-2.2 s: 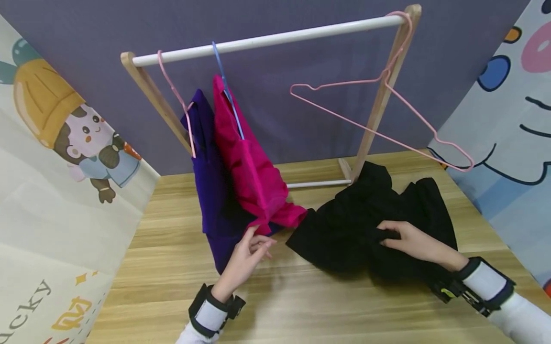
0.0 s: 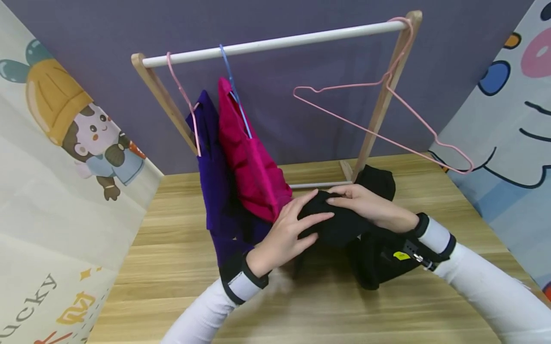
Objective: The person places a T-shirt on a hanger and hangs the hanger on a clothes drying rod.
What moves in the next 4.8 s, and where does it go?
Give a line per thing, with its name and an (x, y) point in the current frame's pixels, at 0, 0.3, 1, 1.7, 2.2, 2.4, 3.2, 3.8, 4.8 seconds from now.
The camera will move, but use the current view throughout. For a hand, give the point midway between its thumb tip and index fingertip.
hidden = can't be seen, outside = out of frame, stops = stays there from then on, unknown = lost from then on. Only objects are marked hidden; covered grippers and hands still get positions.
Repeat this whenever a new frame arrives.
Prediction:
black T-shirt: (357, 229) (360, 239) (359, 239) (355, 231) (351, 232) (349, 230) (345, 232) (350, 239) (353, 249)
left hand: (327, 226) (323, 225) (308, 214) (292, 208) (281, 209) (277, 208) (270, 212) (276, 219) (280, 224)
right hand: (328, 202) (323, 210) (338, 236) (351, 254) (370, 226) (377, 219) (369, 220) (376, 209) (417, 114)

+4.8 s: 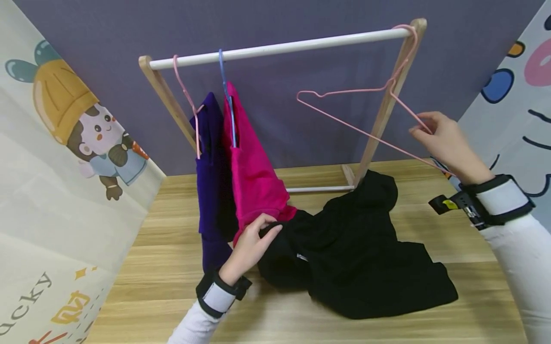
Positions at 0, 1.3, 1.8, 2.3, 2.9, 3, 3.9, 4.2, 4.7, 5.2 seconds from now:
pink wire hanger: (388, 113) (395, 134) (396, 182) (393, 186) (393, 185) (394, 185) (368, 202) (354, 206) (339, 209) (325, 200)
left hand: (282, 227) (280, 224) (275, 218) (274, 218) (277, 219) (277, 220) (288, 220) (293, 214) (312, 203) (317, 190)
right hand: (420, 119) (424, 133) (424, 169) (426, 175) (427, 173) (429, 172) (395, 190) (380, 192) (365, 200) (356, 196)

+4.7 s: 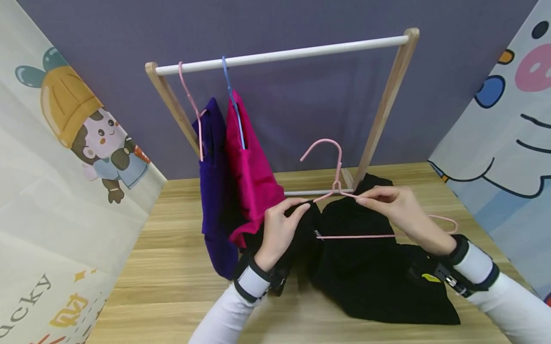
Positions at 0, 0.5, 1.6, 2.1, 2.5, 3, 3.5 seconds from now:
black T-shirt: (357, 258) (355, 255) (350, 234) (351, 231) (349, 235) (365, 227) (388, 186)
pink wire hanger: (337, 209) (324, 200) (280, 192) (293, 204) (320, 209) (358, 195) (414, 103)
left hand: (312, 203) (316, 191) (273, 196) (285, 211) (311, 214) (290, 210) (251, 207)
right hand: (363, 200) (354, 196) (400, 234) (397, 213) (363, 218) (403, 205) (456, 130)

